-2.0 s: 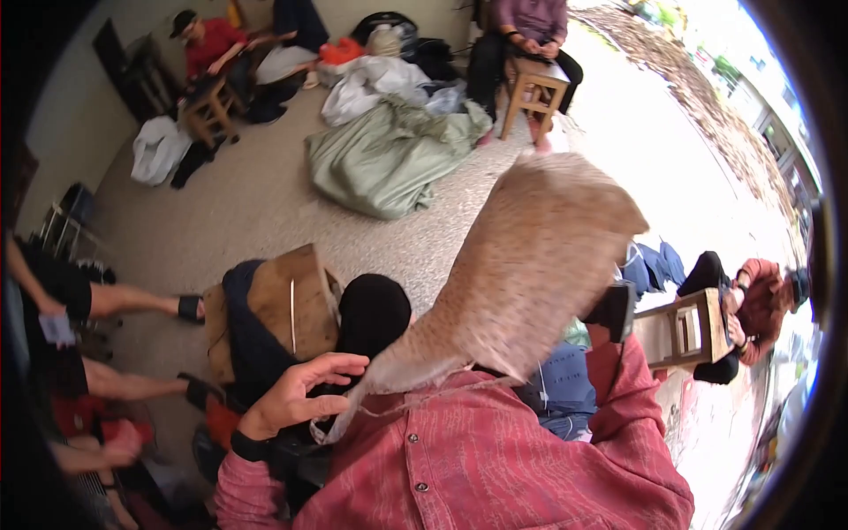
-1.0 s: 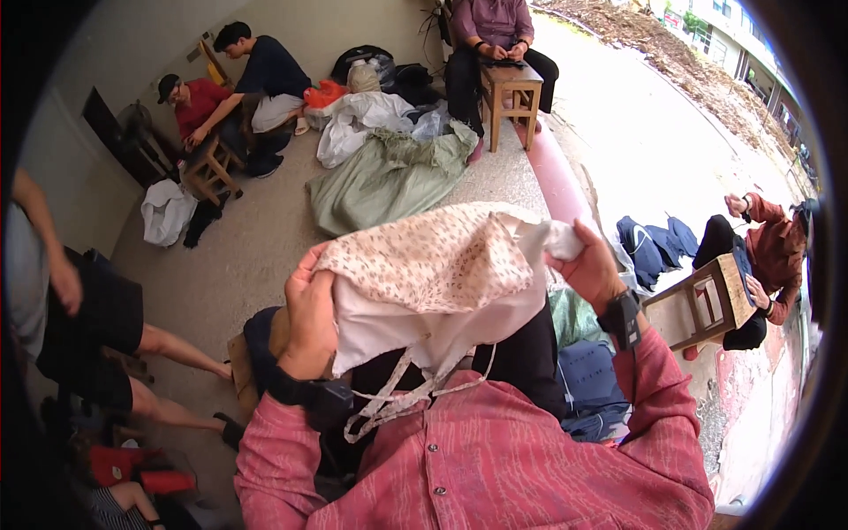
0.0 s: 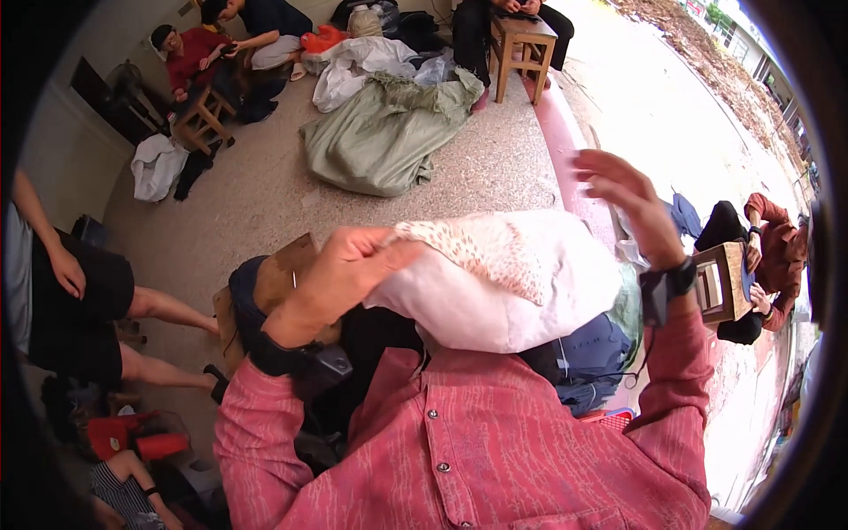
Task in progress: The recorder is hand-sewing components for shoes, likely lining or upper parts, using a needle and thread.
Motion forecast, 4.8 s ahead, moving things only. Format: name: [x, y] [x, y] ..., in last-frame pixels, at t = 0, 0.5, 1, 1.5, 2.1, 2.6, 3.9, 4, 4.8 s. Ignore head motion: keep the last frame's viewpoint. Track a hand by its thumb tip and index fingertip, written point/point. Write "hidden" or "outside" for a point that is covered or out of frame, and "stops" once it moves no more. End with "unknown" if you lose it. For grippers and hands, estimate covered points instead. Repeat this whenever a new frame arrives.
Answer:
floral cloth apron with white lining: [493, 276] [509, 216] [554, 82] [506, 83] [520, 117] [472, 110] [487, 310] [483, 310] [498, 317]
left hand: [407, 241]/[423, 243] [420, 218]/[441, 203] [483, 247]/[442, 216] [476, 276]/[495, 284] [454, 181]/[450, 169] [257, 196]/[290, 157] [468, 371]/[473, 370] [469, 357]/[473, 357] [481, 286]/[494, 236]
right hand: [602, 193]/[586, 158] [539, 166]/[522, 140] unknown

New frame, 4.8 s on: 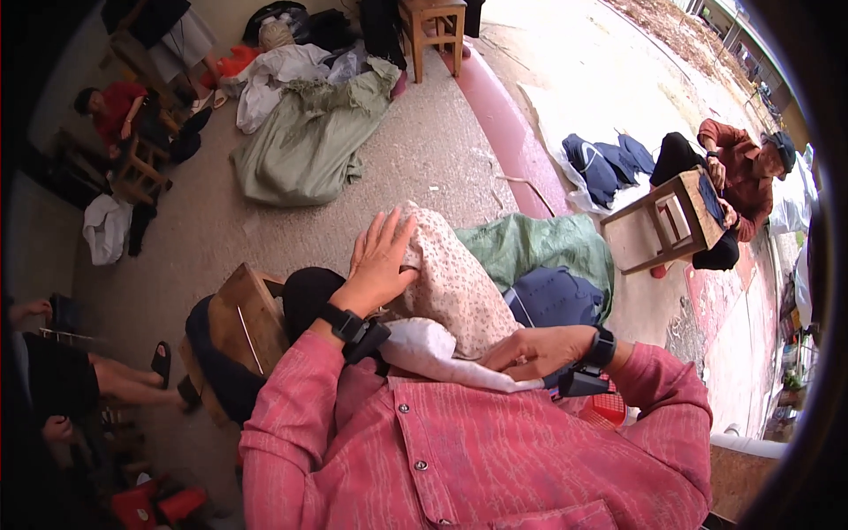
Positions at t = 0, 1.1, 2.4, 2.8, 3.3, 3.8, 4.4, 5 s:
floral cloth apron with white lining: [448, 302] [436, 285] stops
left hand: [418, 276]/[419, 222] [450, 352]/[453, 337] [246, 325]/[271, 308] [239, 339]/[259, 335] [237, 360]/[254, 342] [230, 371]/[251, 354] [223, 314]/[237, 304] [216, 239]/[228, 230]
right hand: [504, 380]/[477, 381] [505, 365]/[476, 355] [469, 351]/[454, 340] [470, 345]/[458, 336] [473, 340]/[457, 332] [473, 263]/[467, 263] [468, 224]/[460, 225] [493, 167]/[477, 160]

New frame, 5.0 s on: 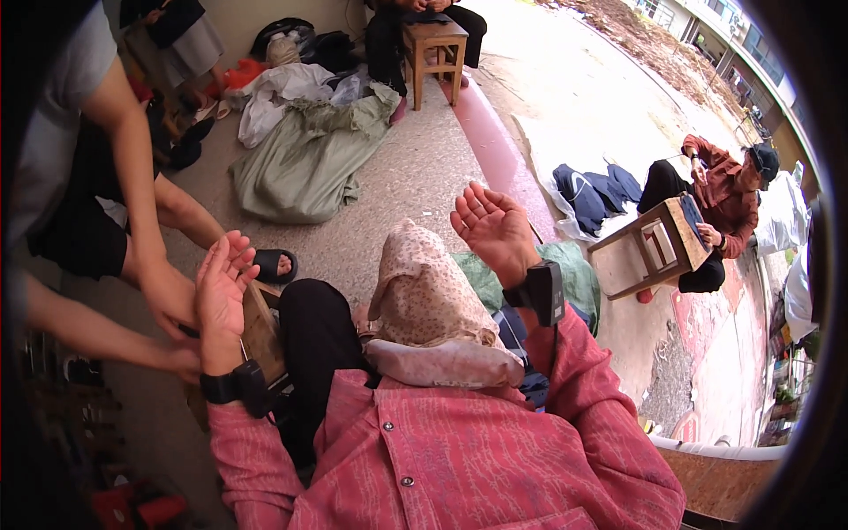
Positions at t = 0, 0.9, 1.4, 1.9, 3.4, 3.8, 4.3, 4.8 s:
left hand: [221, 241]/[232, 235] [253, 229]/[264, 229] [250, 231]/[260, 230] [254, 231]/[264, 231] [269, 229]/[284, 231] [262, 231]/[278, 230] [315, 250]/[332, 250] [330, 269]/[342, 272]
right hand: [486, 192]/[472, 185] [502, 191]/[488, 181] [496, 197]/[483, 189] unknown

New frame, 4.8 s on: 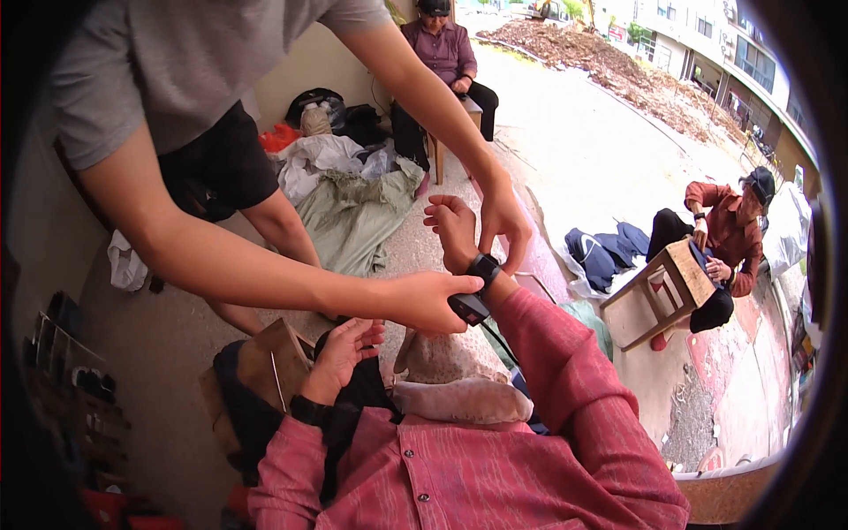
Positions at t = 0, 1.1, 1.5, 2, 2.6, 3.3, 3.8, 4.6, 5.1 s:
left hand: [366, 319]/[375, 322] [379, 320]/[388, 324] [386, 319]/[398, 323] [390, 321]/[402, 326] [398, 321]/[409, 327] [404, 325]/[417, 333] [405, 331]/[418, 336] [407, 333]/[419, 339] [414, 334]/[425, 339]
right hand: [436, 210]/[429, 200] [413, 191]/[409, 170] [410, 188]/[405, 168] [416, 181]/[410, 162] [411, 184]/[403, 152] [402, 190]/[402, 172] [408, 183]/[408, 180] [407, 182]/[411, 174] [427, 167]/[423, 166]

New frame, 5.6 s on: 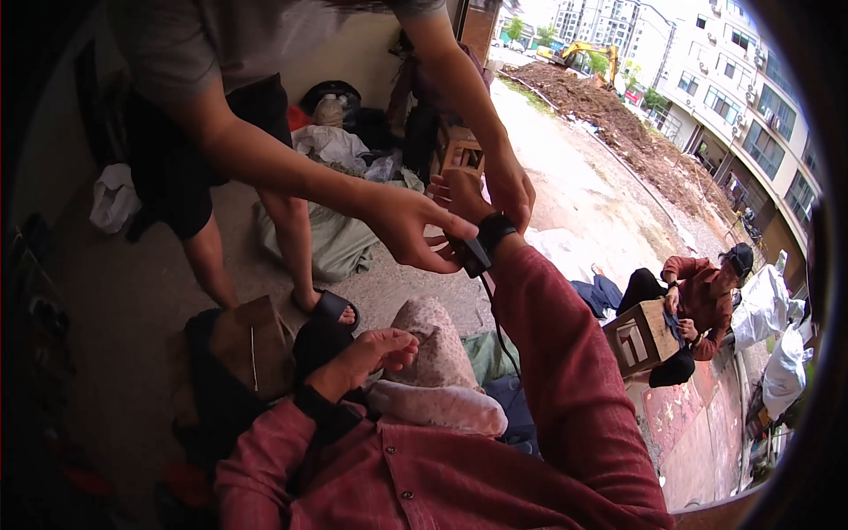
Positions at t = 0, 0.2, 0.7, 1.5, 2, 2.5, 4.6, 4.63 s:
left hand: [406, 336]/[415, 343] [395, 333]/[403, 341] [389, 333]/[397, 341] [362, 330]/[371, 335] [447, 349]/[450, 347] [437, 377]/[445, 366] [424, 324]/[430, 317] [424, 324]/[430, 317]
right hand: [445, 171]/[440, 171] [435, 177]/[430, 179] [431, 187]/[424, 187] [437, 431]/[419, 404] [488, 428]/[477, 432] [470, 406]/[469, 382] [434, 349]/[440, 347] [434, 347]/[439, 344]

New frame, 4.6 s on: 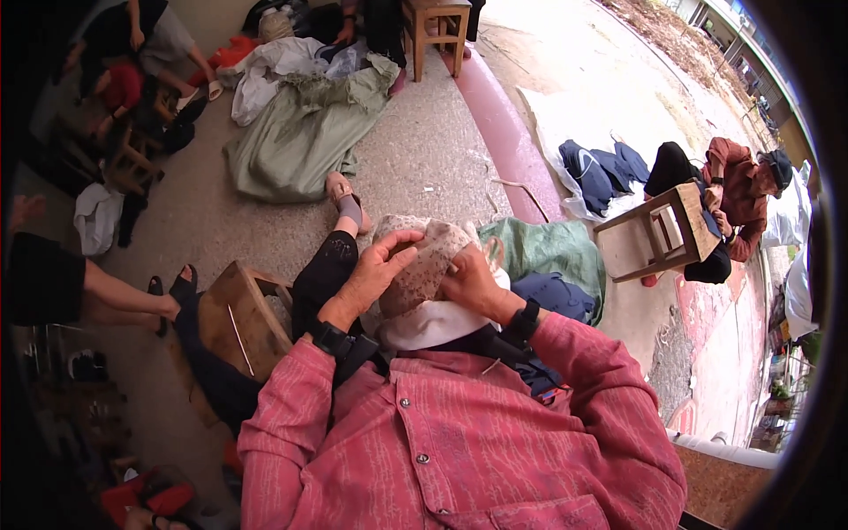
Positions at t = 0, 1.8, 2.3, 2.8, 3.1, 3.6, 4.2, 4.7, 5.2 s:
wooden stool: [233, 331] [233, 331] [233, 331] [233, 331] [233, 331] [236, 336] [233, 283] [235, 276] [238, 269]
left hand: [413, 252]/[421, 237] [431, 315]/[435, 311] [318, 362]/[326, 343] [185, 400]/[188, 392] [189, 384]/[191, 383] [193, 376]/[206, 372] [179, 317]/[193, 324] [178, 316]/[195, 313] [180, 447]/[192, 436]
right hand: [434, 273]/[440, 266] [620, 335]/[623, 328] [463, 300]/[442, 278] [430, 302]/[385, 289] [316, 310]/[300, 294] [260, 296]/[267, 295] [247, 248]/[254, 244] [248, 228]/[259, 232] [302, 198]/[305, 207]

